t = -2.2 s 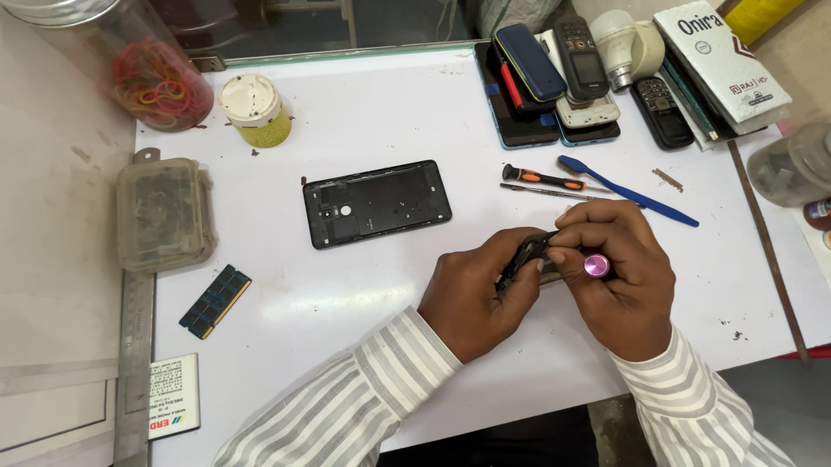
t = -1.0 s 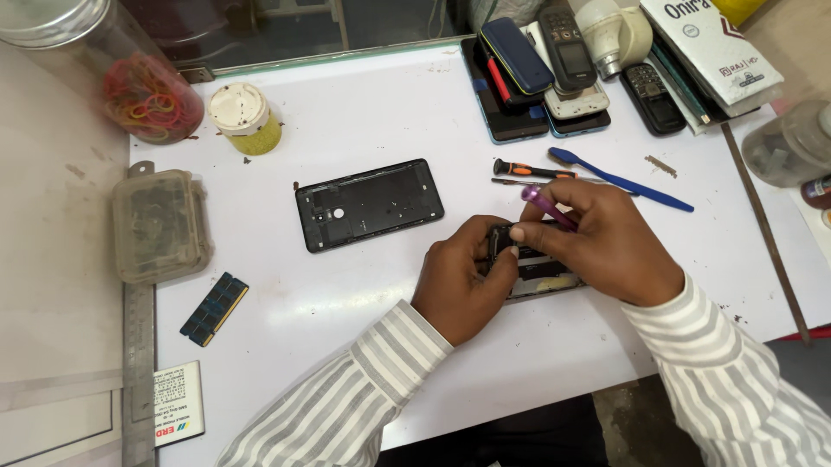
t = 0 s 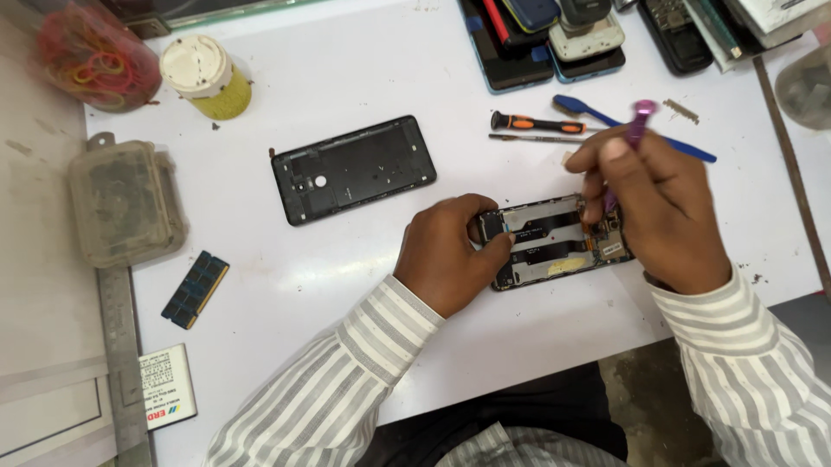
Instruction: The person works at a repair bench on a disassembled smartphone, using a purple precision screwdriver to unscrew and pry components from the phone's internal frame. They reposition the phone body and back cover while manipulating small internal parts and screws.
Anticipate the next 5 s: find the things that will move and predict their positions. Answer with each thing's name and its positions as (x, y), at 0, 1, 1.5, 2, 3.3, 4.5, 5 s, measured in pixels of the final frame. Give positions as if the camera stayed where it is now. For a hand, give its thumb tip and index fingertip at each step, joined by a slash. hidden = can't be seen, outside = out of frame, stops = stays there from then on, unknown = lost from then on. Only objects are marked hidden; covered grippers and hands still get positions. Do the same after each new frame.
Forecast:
purple precision screwdriver: (628, 145) (611, 183) (582, 184) (623, 154) (641, 169) (623, 185) (636, 176)
opened smartphone body with exposed internals: (561, 240) (552, 254) stops
left hand: (506, 239)/(493, 216) (465, 231)/(459, 205) (468, 235)/(460, 220) (465, 197)/(461, 195) (509, 182)/(514, 198) (506, 177)/(509, 197) (504, 177)/(514, 190)
right hand: (614, 144)/(580, 171) (572, 197)/(567, 196) (549, 195)/(547, 194) (600, 152)/(582, 159) (619, 171)/(602, 166) (595, 182)/(589, 173) (603, 178)/(594, 172)

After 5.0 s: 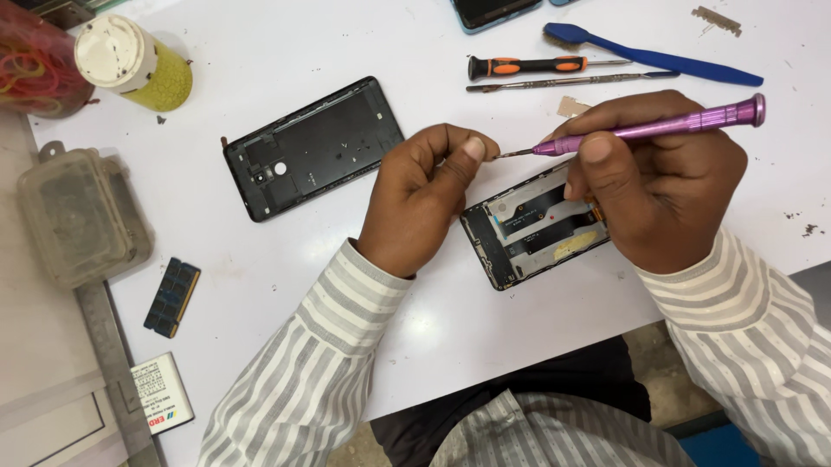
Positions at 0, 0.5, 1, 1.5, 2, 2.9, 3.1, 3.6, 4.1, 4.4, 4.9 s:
purple precision screwdriver: (636, 132) (594, 164) (564, 177) (541, 180) (521, 171) (484, 184) (493, 184) hidden hidden hidden hidden
left hand: (477, 144)/(494, 157) (468, 222)/(455, 194) (464, 224)/(446, 179) (463, 224)/(448, 187) (503, 214)/(481, 193) (468, 232)/(435, 198) stops
right hand: (591, 140)/(584, 129) (550, 172)/(552, 171) (520, 190)/(527, 185) (491, 197)/(509, 192) (475, 206)/(516, 192) (479, 154)/(545, 130) (507, 196)/(535, 151) (519, 188)/(550, 154) (534, 190)/(513, 175) (531, 187)/(516, 175) (525, 192)/(525, 182)

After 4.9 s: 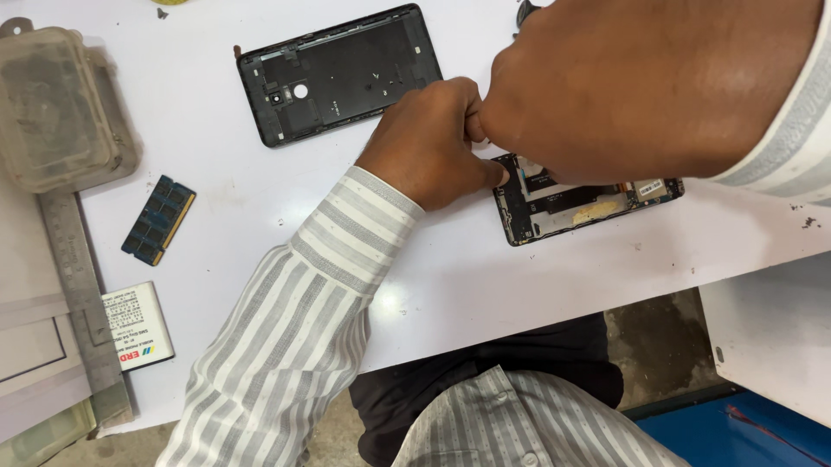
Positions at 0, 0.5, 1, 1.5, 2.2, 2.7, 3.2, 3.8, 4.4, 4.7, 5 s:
purple precision screwdriver: hidden hidden (538, 135) (641, 113) (626, 138) (626, 138) (620, 138) (617, 141) (638, 167) (621, 194) (596, 207)
left hand: (497, 186)/(469, 144) (501, 176)/(476, 133) (485, 152)/(470, 129) (487, 133)/(481, 137) (520, 90)/(515, 120) (519, 91)/(512, 122) (524, 93)/(509, 121) (512, 88)/(517, 111) (495, 155)/(488, 130) (501, 183)/(485, 139) (505, 191)/(482, 142)
right hand: (584, 140)/(587, 128) (579, 151)/(597, 142) (570, 142)/(612, 128) (642, 129)/(641, 107) (612, 145)/(615, 118) (611, 145)/(611, 117) (604, 144)/(605, 118) (593, 138)/(593, 124) (615, 174)/(617, 151) (607, 208)/(606, 184) (606, 229)/(590, 201)

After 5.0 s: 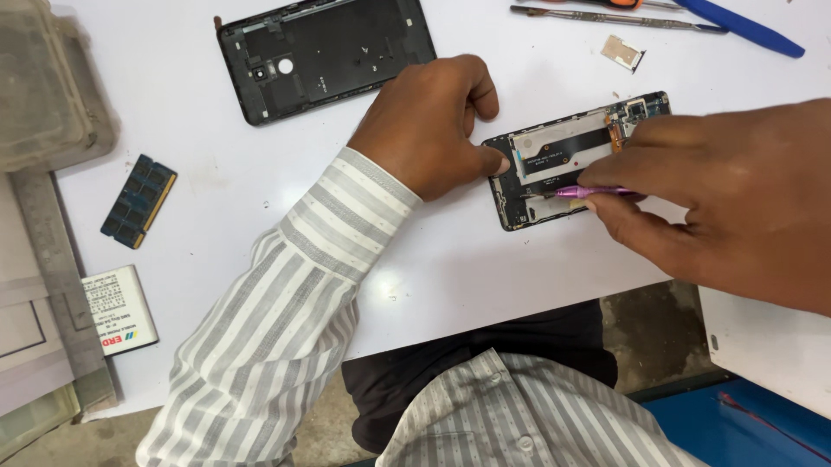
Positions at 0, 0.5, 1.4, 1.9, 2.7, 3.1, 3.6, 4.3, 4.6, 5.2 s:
purple precision screwdriver: (592, 191) (554, 187) hidden hidden hidden hidden hidden (549, 177) (632, 109) (722, 7)
left hand: (499, 174)/(475, 122) (496, 174)/(474, 120) (495, 167)/(472, 117) (496, 167)/(473, 117) (489, 156)/(470, 118) (488, 160)/(471, 117) (492, 159)/(471, 118) (496, 171)/(473, 119) (487, 98)/(457, 74) (352, 72)/(339, 62)
right hand: (602, 213)/(587, 185) (588, 194)/(578, 177) (609, 197)/(566, 172) (601, 180)/(600, 183) (595, 196)/(596, 184) (588, 194)/(590, 186) (600, 206)/(610, 193) (606, 184)/(610, 173) (608, 123)/(609, 105) (719, 21)/(727, 23)

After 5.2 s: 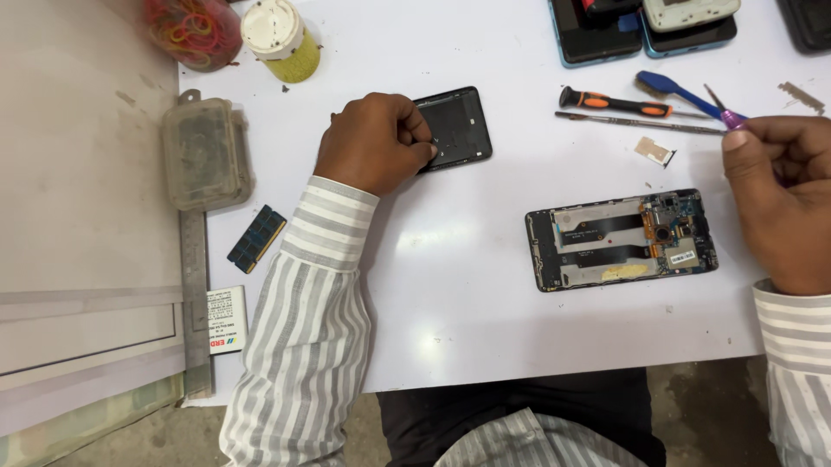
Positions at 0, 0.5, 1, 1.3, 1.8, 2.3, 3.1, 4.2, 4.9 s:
purple precision screwdriver: (736, 123) (742, 127) (742, 126) (732, 127) (636, 205) (632, 197) (623, 193) (659, 267) (609, 285)
left hand: (425, 156)/(416, 149) (436, 118)/(426, 128) (512, 139)/(522, 126) (531, 129)/(546, 152) (537, 122)/(556, 156) (543, 123)/(561, 151) (546, 129)/(554, 156) (540, 246)/(527, 198) (539, 259)/(524, 201)
right hand: (733, 135)/(744, 135) (743, 154)/(750, 153) (744, 149)/(752, 149) (733, 143)/(739, 143) (614, 207)/(623, 181) (616, 194)/(624, 174) (610, 194)/(614, 174) (642, 280)/(649, 251) (619, 299)/(618, 277)

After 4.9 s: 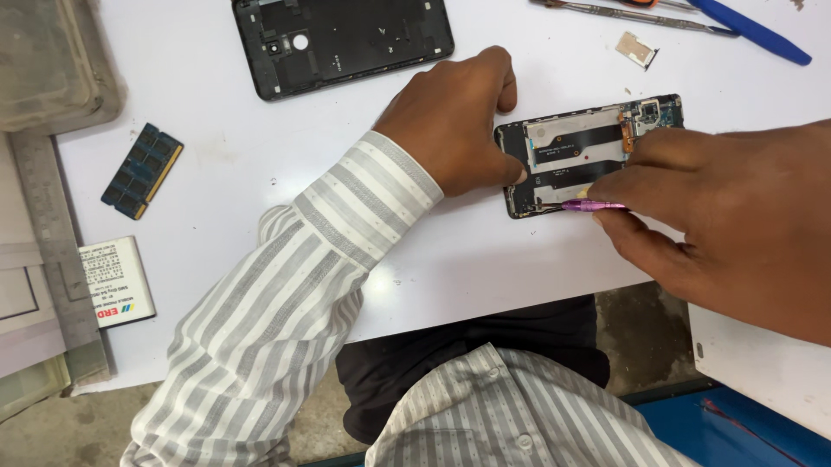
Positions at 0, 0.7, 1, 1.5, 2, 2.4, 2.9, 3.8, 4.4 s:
purple precision screwdriver: (592, 205) (565, 204) (558, 202) (547, 198) (536, 195) (544, 198) hidden hidden hidden
right hand: (603, 220)/(602, 195) (592, 212)/(596, 197) (594, 210)/(602, 200) (615, 189)/(563, 157) (601, 191)/(589, 163) (622, 194)/(628, 190) (624, 191)/(616, 184) (630, 187)/(576, 165) (624, 190)/(573, 171)

